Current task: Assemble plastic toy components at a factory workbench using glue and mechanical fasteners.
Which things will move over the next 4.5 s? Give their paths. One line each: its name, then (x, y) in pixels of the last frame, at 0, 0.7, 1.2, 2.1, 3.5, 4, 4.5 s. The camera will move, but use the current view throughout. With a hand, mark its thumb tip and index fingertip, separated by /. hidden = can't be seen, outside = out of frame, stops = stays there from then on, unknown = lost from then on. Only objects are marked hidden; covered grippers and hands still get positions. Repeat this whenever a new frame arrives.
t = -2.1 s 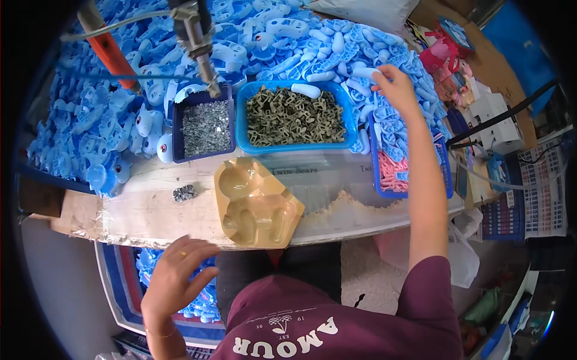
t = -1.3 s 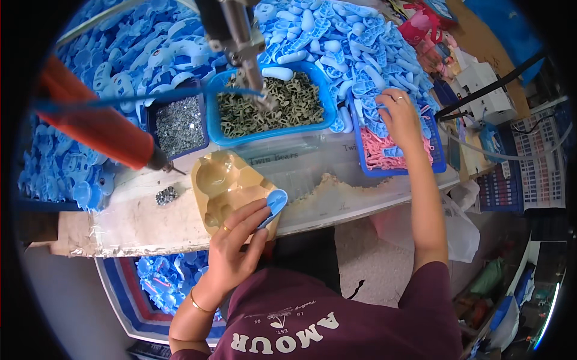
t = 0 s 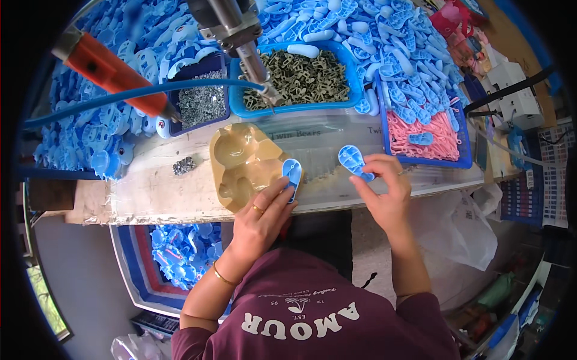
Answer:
small blue plastic leg piece: (291, 176) (281, 179) (279, 174) hidden (273, 181) (264, 179) (264, 180)
small blue ribbed leg piece: (354, 162) (320, 170) (356, 170) hidden hidden hidden hidden
small blue plastic leg piece: hidden hidden hidden hidden hidden (417, 85) (405, 101)
left hand: (290, 204)/(291, 189) (282, 207)/(282, 191) (276, 203)/(276, 188) unknown
right hand: (355, 178)/(366, 168) (322, 186)/(331, 176) (361, 184)/(369, 170) (499, 160)/(496, 161) (413, 66)/(417, 57) (424, 84)/(423, 77) (412, 73)/(420, 65)

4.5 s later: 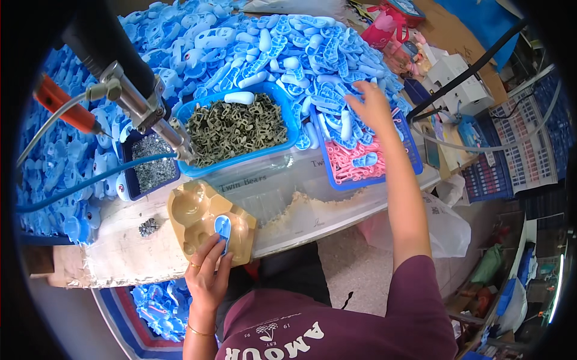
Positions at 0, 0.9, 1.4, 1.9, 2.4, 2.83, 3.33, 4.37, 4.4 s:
small blue plastic leg piece: (223, 230) (213, 242) (215, 239) (209, 242) (209, 245) (210, 253) stops
small blue ribbed leg piece: hidden hidden (368, 117) (248, 226) (246, 236) (242, 237) (242, 237) (238, 250) (238, 250)
blue toy animal body shell: hidden hidden hidden hidden hidden (127, 180) (98, 188) (206, 225) (206, 224)
left hand: (226, 255)/(222, 242) (221, 263)/(216, 252) (223, 262)/(217, 251) (217, 263)/(212, 253) (219, 258)/(210, 244) (140, 191)/(123, 171) (104, 200)/(95, 181) (188, 245)/(173, 224) (194, 247)/(177, 224)
right hand: (349, 96)/(357, 86) (300, 175)/(293, 165) (363, 125)/(359, 107) (262, 249)/(254, 238) (255, 254)/(250, 248) (254, 244)/(251, 241) (256, 243)/(253, 241) (242, 248)/(210, 211) (245, 246)/(216, 209)

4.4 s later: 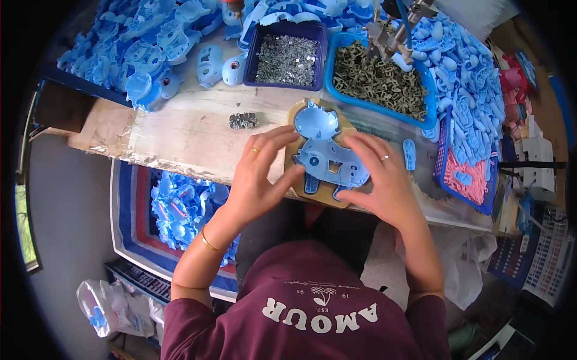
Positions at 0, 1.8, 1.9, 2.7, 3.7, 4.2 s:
small olive plastic clip: hidden (349, 151) (352, 153) (319, 149) (342, 167) (334, 173)
pink plastic lever: hidden hidden hidden (489, 188) (354, 166) (347, 174)
left hand: (296, 166)/(294, 133) (341, 148)/(344, 138) (341, 150)/(345, 144) (320, 147)/(320, 144) (337, 153)/(340, 159) (332, 159)/(337, 162)
right hand: (345, 191)/(348, 141) (365, 153)/(357, 150) (368, 160)/(360, 155) (489, 183)/(489, 180) (360, 172)/(361, 170) (349, 179)/(348, 167)

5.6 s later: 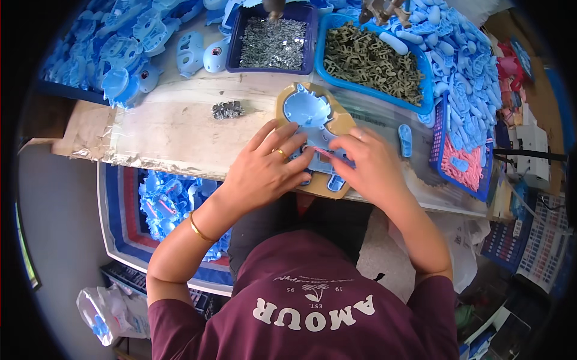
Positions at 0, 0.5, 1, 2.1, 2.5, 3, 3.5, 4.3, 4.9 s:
orange electric screwdriver: (273, 7) (273, 7) outside (397, 20) (416, 41) (417, 79) (421, 90) hidden hidden
black and silver pneumatic screwdriver: (383, 9) (383, 9) (383, 9) (383, 9) (383, 9) (383, 9) (383, 9) outside (391, 67)
left hand: (300, 175)/(313, 151) (301, 172)/(311, 148) (295, 138)/(302, 119) (323, 129)/(314, 119) (336, 149)/(328, 138) (332, 173)/(333, 150) (332, 171)/(329, 152) (311, 179)/(322, 155) (317, 177)/(320, 151)

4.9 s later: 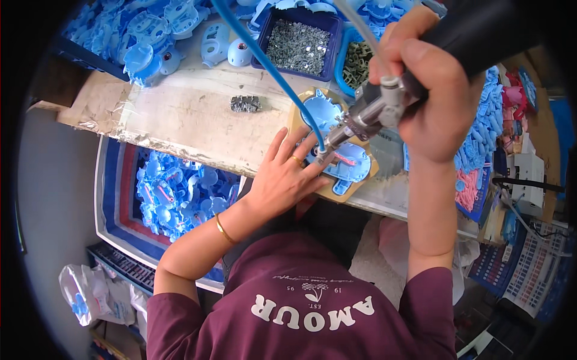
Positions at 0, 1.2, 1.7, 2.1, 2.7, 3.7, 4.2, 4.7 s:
small blue plastic leg piece: hidden (410, 150) (370, 169) (318, 155) (313, 173) stops
black and silver pneumatic screwdriver: (406, 85) (409, 25) stops
small blue ribbed leg piece: hidden hidden hidden (483, 157) (349, 177) (344, 183) stops
blue toy animal body shell: hidden hidden hidden hidden hidden (319, 151) (331, 143) (334, 143)
left hand: (322, 181)/(329, 156) (200, 208)/(203, 173) (340, 199)/(365, 185) (301, 184)/(317, 169) (287, 172)/(300, 154) (259, 152)/(262, 105) (319, 186)/(331, 137) (337, 180)/(351, 142)
right hand: (414, 31)/outside (397, 149)/(402, 137) (399, 153)/(392, 147) (479, 156)/(488, 152) (360, 173)/(351, 157) (348, 192)/(337, 167) (355, 186)/(365, 147) (351, 184)/(361, 152)

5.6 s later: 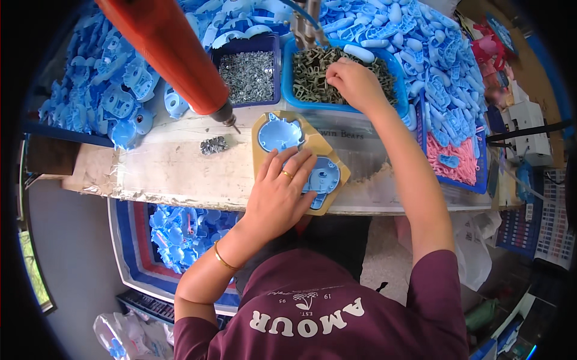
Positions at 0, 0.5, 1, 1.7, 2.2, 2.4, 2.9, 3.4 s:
small olive plastic clip: (330, 79) (325, 140) (317, 173) (308, 173) (308, 176) (318, 178) (318, 177) (303, 183)
pink plastic lever: hidden hidden hidden (432, 155) (444, 129) (387, 161) (334, 172) (312, 184)
left hand: (311, 194)/(313, 157) (328, 152)/(330, 130) (317, 178)/(319, 169) (306, 175)/(310, 169) (299, 168)/(304, 161) (313, 168)/(314, 166) (309, 166)/(312, 167) (299, 172)/(303, 175)
right hand: (331, 78)/(330, 73) (327, 141)/(318, 144) (435, 165)/(434, 159) (432, 161)/(432, 155) (450, 128)/(451, 123) (396, 158)/(395, 150) (348, 174)/(350, 172) (311, 189)/(311, 180)

